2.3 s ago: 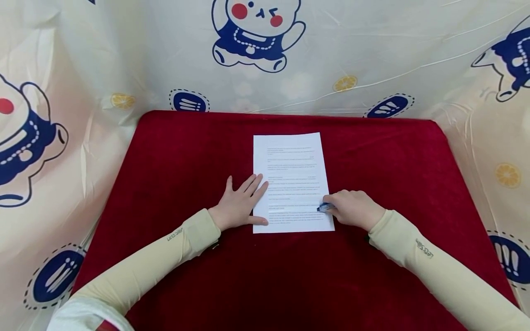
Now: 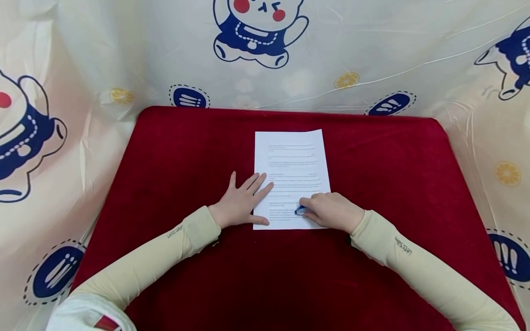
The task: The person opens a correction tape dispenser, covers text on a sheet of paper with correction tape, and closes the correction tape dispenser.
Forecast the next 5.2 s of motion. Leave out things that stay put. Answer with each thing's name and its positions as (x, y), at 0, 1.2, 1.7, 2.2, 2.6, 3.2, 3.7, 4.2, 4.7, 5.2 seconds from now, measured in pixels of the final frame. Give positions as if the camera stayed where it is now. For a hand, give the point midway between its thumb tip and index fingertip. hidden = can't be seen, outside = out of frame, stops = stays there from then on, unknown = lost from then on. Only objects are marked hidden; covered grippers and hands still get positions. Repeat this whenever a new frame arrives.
blue correction tape dispenser: (302, 211) (307, 210) (315, 210) (322, 210) (328, 210) (333, 209) (326, 207) (290, 209) (275, 213) (274, 214)
right hand: (299, 215) (304, 215) (311, 214) (318, 214) (323, 214) (327, 213) (322, 212) (289, 212) (273, 215) (271, 216)

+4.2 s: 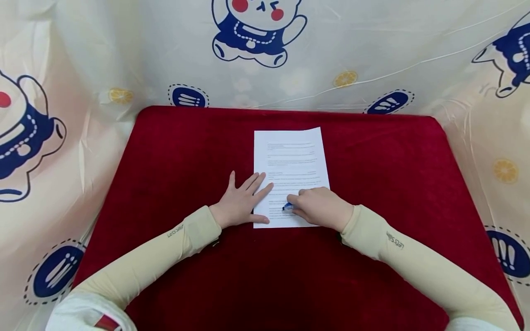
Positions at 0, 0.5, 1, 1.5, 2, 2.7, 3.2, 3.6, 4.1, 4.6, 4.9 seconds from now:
blue correction tape dispenser: (290, 207) (275, 211) (273, 212) (276, 212) (284, 212) (295, 211) (303, 211) (308, 210) (315, 210) (322, 210) (328, 209)
right hand: (288, 211) (272, 213) (270, 214) (274, 214) (281, 213) (293, 214) (301, 214) (305, 214) (311, 214) (318, 213) (324, 213)

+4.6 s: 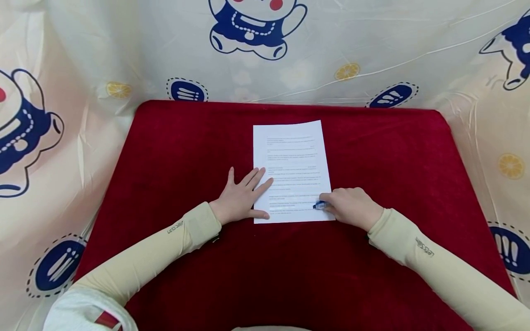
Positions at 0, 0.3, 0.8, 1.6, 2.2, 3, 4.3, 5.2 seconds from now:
blue correction tape dispenser: (321, 205) (328, 205) (335, 204) (317, 196) (286, 202) (274, 210) (284, 209) (299, 208)
right hand: (318, 209) (324, 208) (331, 207) (314, 201) (283, 205) (271, 211) (282, 212) (298, 212)

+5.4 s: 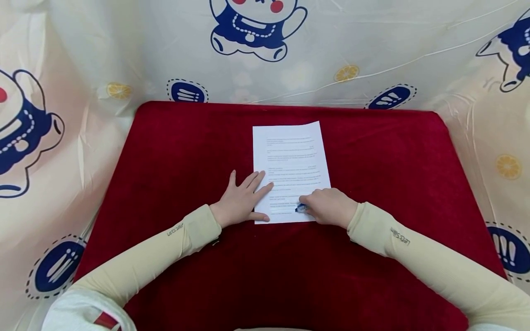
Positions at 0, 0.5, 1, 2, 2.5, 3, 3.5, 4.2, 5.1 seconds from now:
blue correction tape dispenser: (302, 208) (310, 207) (319, 208) (334, 206) (336, 206) (306, 202) (277, 210) (275, 213) (288, 211)
right hand: (301, 212) (309, 211) (316, 211) (329, 210) (333, 211) (305, 207) (275, 212) (273, 213) (287, 213)

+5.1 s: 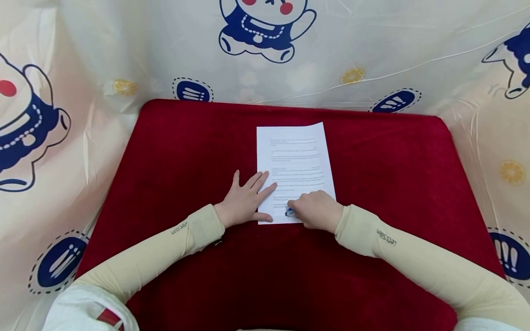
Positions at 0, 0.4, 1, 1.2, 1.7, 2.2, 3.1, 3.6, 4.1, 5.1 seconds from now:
blue correction tape dispenser: (291, 212) (300, 211) (306, 212) (307, 210) (330, 183) (335, 181) (312, 180) (303, 177) stops
right hand: (290, 214) (299, 214) (305, 216) (305, 215) (324, 187) (330, 182) (306, 186) (294, 182) stops

